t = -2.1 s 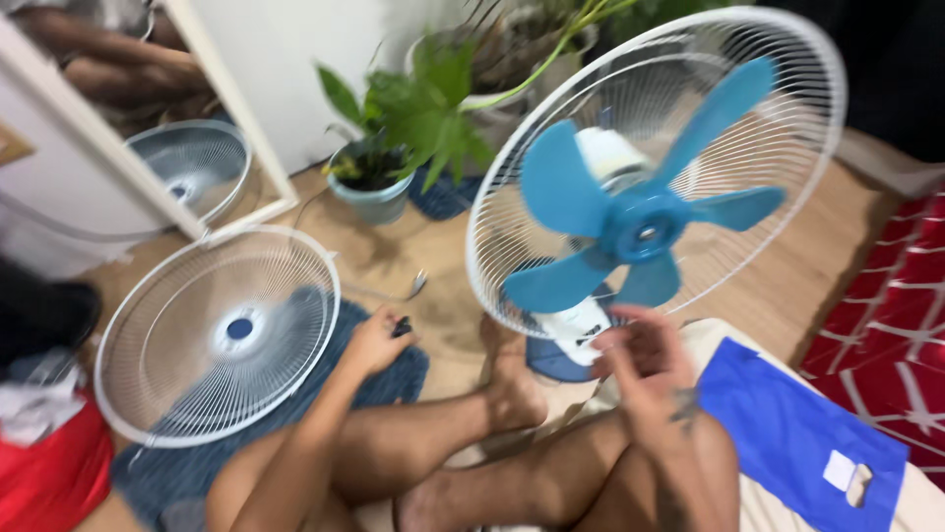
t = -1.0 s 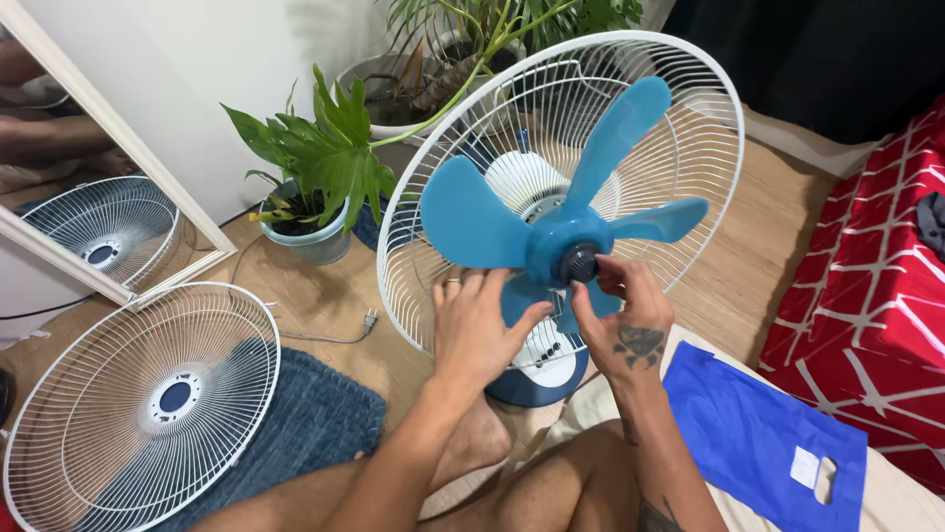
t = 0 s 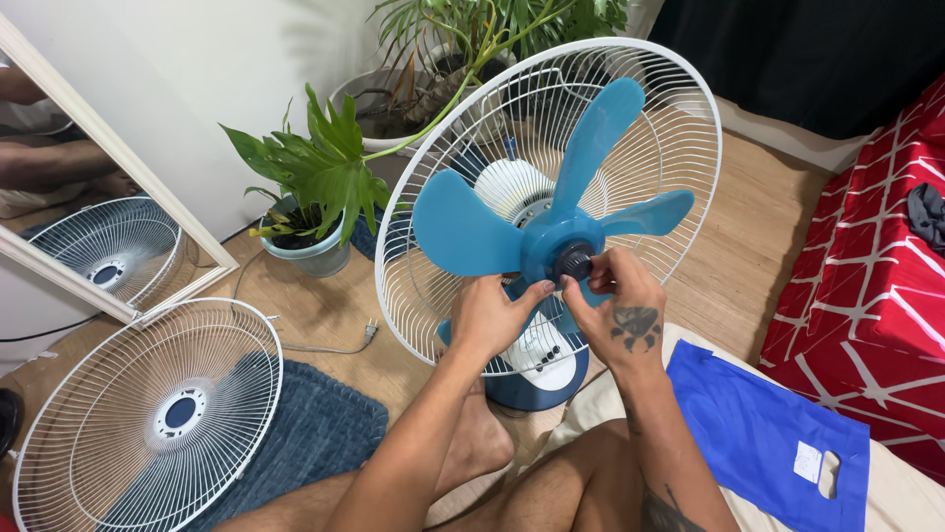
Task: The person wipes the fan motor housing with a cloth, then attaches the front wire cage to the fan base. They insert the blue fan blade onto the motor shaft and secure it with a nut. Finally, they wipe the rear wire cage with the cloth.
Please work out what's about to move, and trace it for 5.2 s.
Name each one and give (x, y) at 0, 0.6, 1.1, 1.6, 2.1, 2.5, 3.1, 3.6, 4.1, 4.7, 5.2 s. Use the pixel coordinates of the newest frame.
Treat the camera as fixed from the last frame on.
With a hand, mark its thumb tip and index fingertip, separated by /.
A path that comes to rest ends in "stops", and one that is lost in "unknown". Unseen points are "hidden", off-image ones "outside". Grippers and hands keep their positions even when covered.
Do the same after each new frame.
right hand: (568, 280)/(595, 271) (560, 271)/(591, 275) (562, 275)/(589, 268) (559, 260)/(589, 278) (565, 251)/(586, 284) (563, 282)/(582, 256) (577, 257)/(591, 282) (560, 275)/(585, 265) (560, 267)/(585, 265) (573, 283)/(573, 258) (562, 260)/(586, 271)

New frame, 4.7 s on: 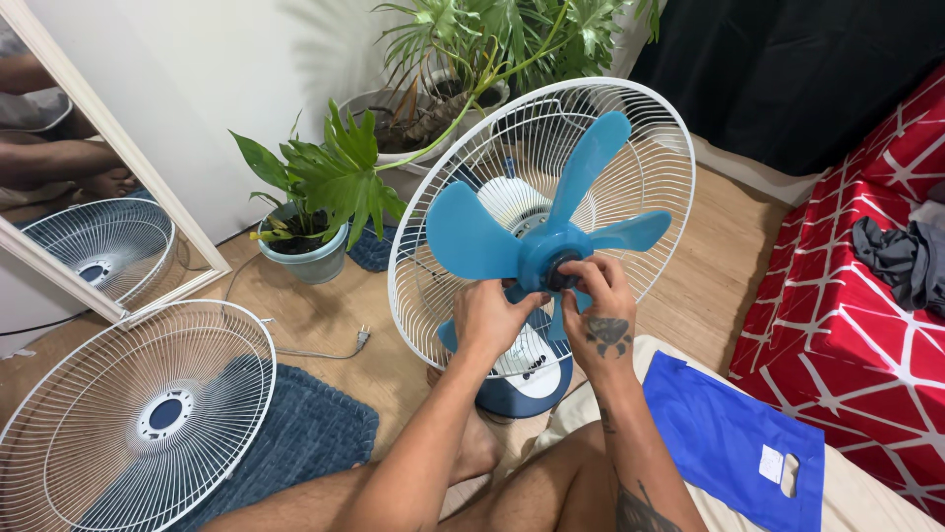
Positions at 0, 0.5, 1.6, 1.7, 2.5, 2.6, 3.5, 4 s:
right hand: (566, 289)/(567, 265) (556, 268)/(577, 279) (556, 284)/(577, 269) (559, 285)/(573, 262) (563, 264)/(578, 295) (566, 263)/(579, 294) (554, 277)/(573, 257) (554, 282)/(575, 261)

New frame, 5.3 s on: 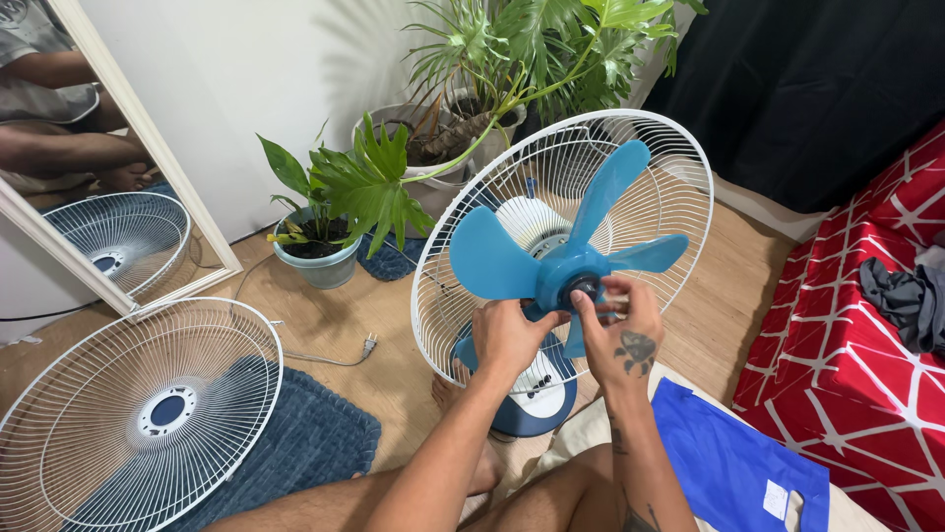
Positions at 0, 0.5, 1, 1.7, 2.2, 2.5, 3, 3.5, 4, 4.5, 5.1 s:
dark round blade nut: (585, 293) (576, 291) (583, 293) (586, 284) (583, 292) (581, 292) (588, 283) (584, 293) (573, 299) (546, 314) (546, 314)
white wire fan cage with blue center cap: (146, 414) (146, 414) (146, 414) (146, 414) (146, 414) (146, 414) (146, 414) (146, 414) (146, 414) (163, 409) (109, 406)
left hand: (569, 316)/(537, 301) (567, 314)/(535, 295) (570, 316)/(532, 295) (564, 311)/(533, 296) (561, 315)/(531, 293) (563, 313)/(528, 288) (565, 314)/(531, 290) (562, 315)/(532, 295) (549, 317)/(528, 295) (285, 461)/(250, 412) (155, 427)/(140, 423)
right hand: (575, 294)/(600, 283) (568, 304)/(583, 285) (582, 303)/(599, 281) (553, 308)/(576, 289) (570, 294)/(585, 290) (571, 288)/(592, 288) (570, 293)/(583, 288) (569, 295)/(579, 301) (565, 302)/(591, 288) (324, 396)/(324, 355) (345, 397)/(342, 370)

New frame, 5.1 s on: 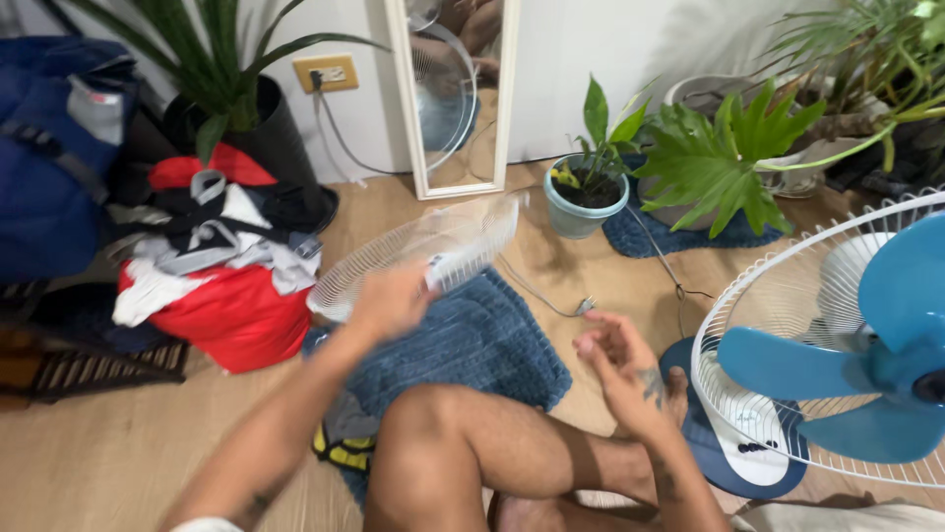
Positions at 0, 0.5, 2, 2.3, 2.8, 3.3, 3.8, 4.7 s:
yellow and gray cloth: (344, 436) (344, 436) (469, 243) (436, 161) (492, 296) (440, 165) (498, 191) (553, 149)
left hand: (434, 293)/(425, 285) (312, 168)/(326, 187) (331, 179)/(339, 174) (352, 176)/(360, 163) (326, 191)/(334, 185) (346, 199)/(352, 188) (362, 190)/(369, 179) (356, 200)/(362, 190)
right hand: (584, 347)/(587, 322) (583, 227)/(610, 201) (485, 274)/(488, 251) (411, 186)/(431, 140) (488, 302)/(495, 282) (444, 240)/(448, 206) (464, 245)/(476, 209) (607, 146)/(576, 127)

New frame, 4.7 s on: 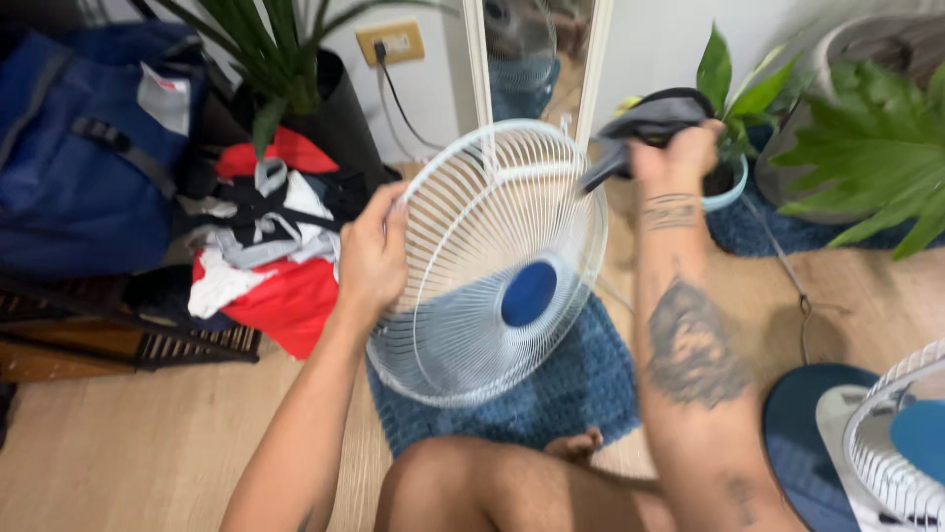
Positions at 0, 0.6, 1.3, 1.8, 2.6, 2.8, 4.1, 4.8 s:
white wire fan cage with blue center cap: (487, 266) (470, 290) (477, 289) (458, 282) (468, 278) (477, 285) (481, 269) (575, 255)
yellow and gray cloth: (650, 130) (520, 257) (613, 314) (513, 362) (525, 239) (511, 327) (558, 332) (690, 355)
left hand: (403, 202)/(411, 189) (409, 219)/(410, 227) (399, 208)/(404, 217) (356, 227)/(364, 240) (388, 212)/(392, 227) (402, 212)/(404, 227) (422, 203)/(421, 215) (598, 199)/(597, 168)
right hand: (723, 123)/(682, 98) (499, 263)/(494, 224) (643, 313)/(599, 306) (507, 400)/(493, 365) (527, 257)/(515, 236) (515, 341)/(511, 308) (569, 329)/(560, 310) (763, 355)/(724, 302)

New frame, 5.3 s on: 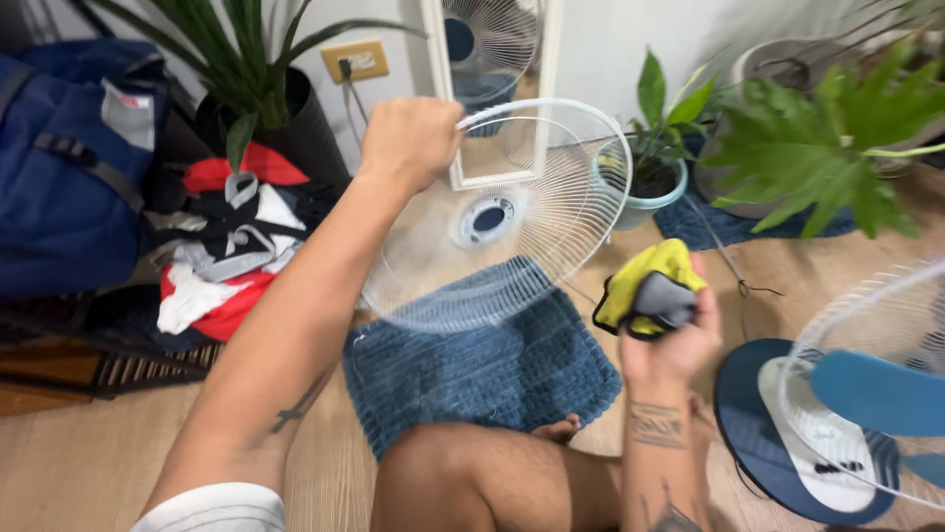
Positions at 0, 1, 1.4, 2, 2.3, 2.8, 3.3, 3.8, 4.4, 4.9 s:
white wire fan cage with blue center cap: (495, 216) (502, 238) (505, 233) (482, 251) (485, 249) (472, 250) (488, 262) (498, 254) (494, 254) (484, 267)
yellow and gray cloth: (650, 291) (535, 206) (527, 219) (458, 267) (493, 334) (452, 243) (552, 223) (539, 243) (540, 228) (466, 332)
left hand: (465, 133)/(452, 135) (477, 167)/(461, 167) (465, 159)/(453, 161) (424, 170)/(417, 167) (412, 179)/(412, 176) (391, 197)/(394, 188) (401, 210)/(405, 191) (411, 206)/(416, 191) (420, 204)/(424, 189) (395, 219)/(399, 201)
right hand: (708, 288)/(697, 249) (506, 205)/(524, 181) (503, 241)/(495, 213) (451, 309)/(432, 274) (505, 343)/(481, 324) (462, 274)/(453, 263) (532, 250)/(528, 220) (539, 236)/(543, 222) (548, 222)/(555, 215) (480, 313)/(479, 301)

